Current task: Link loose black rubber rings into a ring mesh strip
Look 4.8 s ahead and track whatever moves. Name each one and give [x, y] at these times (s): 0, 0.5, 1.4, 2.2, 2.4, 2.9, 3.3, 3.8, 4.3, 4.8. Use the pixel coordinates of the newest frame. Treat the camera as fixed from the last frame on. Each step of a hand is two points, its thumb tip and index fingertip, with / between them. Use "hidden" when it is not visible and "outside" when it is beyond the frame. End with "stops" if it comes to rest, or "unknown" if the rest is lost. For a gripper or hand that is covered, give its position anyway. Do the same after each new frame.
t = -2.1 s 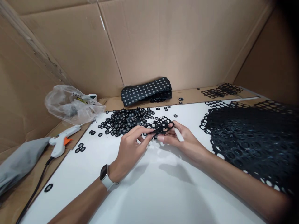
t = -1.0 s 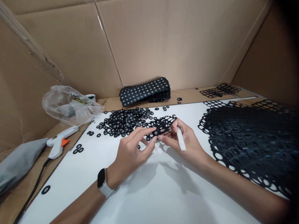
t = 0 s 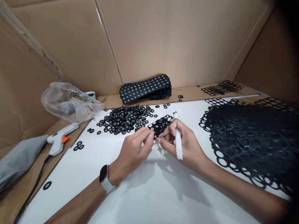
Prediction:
white craft knife: [178, 138] [183, 133] [206, 117] [168, 132] [166, 130] [171, 130] [176, 128] [177, 134] [176, 136] [173, 138]
black rubber mesh strip with large holes: [160, 126] [162, 123] [172, 149] [161, 174] [161, 174] [162, 174] [160, 174] [160, 175] [159, 177] [160, 178]
left hand: [153, 135]/[154, 142] [134, 122]/[132, 111] [157, 151]/[165, 149] [151, 132]/[153, 134] [153, 135]/[156, 136] [151, 136]/[154, 132] [156, 137]/[158, 138] [157, 137]/[159, 139] [155, 140]/[158, 142] [154, 141]/[156, 146]
right hand: [159, 139]/[174, 135] [162, 131]/[178, 129] [185, 108]/[189, 121] [159, 136]/[165, 136] [158, 135]/[163, 135] [160, 135]/[169, 130] [160, 131]/[172, 128] [162, 137]/[172, 134] [162, 141]/[173, 139] [163, 144]/[170, 145]

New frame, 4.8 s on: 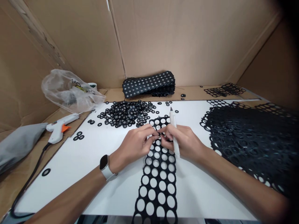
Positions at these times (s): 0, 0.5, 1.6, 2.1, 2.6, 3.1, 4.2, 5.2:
white craft knife: [174, 134] [180, 126] [186, 119] [184, 121] [185, 122] [187, 122] [191, 121] [195, 121]
black rubber mesh strip with large holes: [159, 171] [160, 174] [158, 168] [158, 166] [157, 165] [157, 165] [158, 163] [158, 168]
right hand: [164, 139]/[172, 141] [169, 132]/[176, 126] [176, 119]/[184, 115] [170, 120]/[182, 117] [170, 121]/[182, 119] [170, 120]/[184, 118] [174, 115]/[188, 116] [189, 132]/[191, 125]

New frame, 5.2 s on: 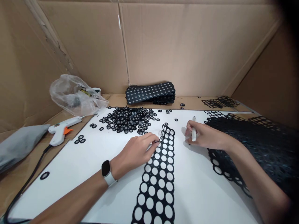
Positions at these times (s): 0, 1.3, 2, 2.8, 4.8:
white craft knife: [194, 130] [189, 129] outside [181, 114] [167, 124]
black rubber mesh strip with large holes: [158, 175] [159, 174] outside hidden hidden
left hand: [158, 144]/[160, 144] [159, 142]/[162, 141] [156, 137]/[160, 136] [154, 137]/[157, 139] unknown
right hand: [188, 140]/[190, 134] [172, 129]/[184, 128] outside [179, 118]/[179, 116] [166, 126]/[164, 124]

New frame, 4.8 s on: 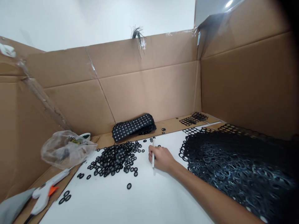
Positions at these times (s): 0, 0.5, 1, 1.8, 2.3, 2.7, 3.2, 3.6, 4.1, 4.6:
white craft knife: [153, 155] [153, 154] [152, 154] [156, 149] [155, 147] [155, 148] [155, 147] [156, 145] [160, 146] [162, 148]
black rubber sheet with small holes: [133, 126] [133, 126] [133, 126] [133, 126] [133, 123] [133, 124] [133, 124] [126, 114] [123, 143] [123, 188]
right hand: [152, 157]/[151, 156] [153, 158]/[150, 156] [152, 157]/[150, 156] [154, 150]/[153, 149] [153, 150]/[153, 148] [154, 150]/[152, 148] [154, 150]/[152, 148] [154, 147]/[153, 146] [157, 146]/[157, 146] [158, 148]/[159, 148]

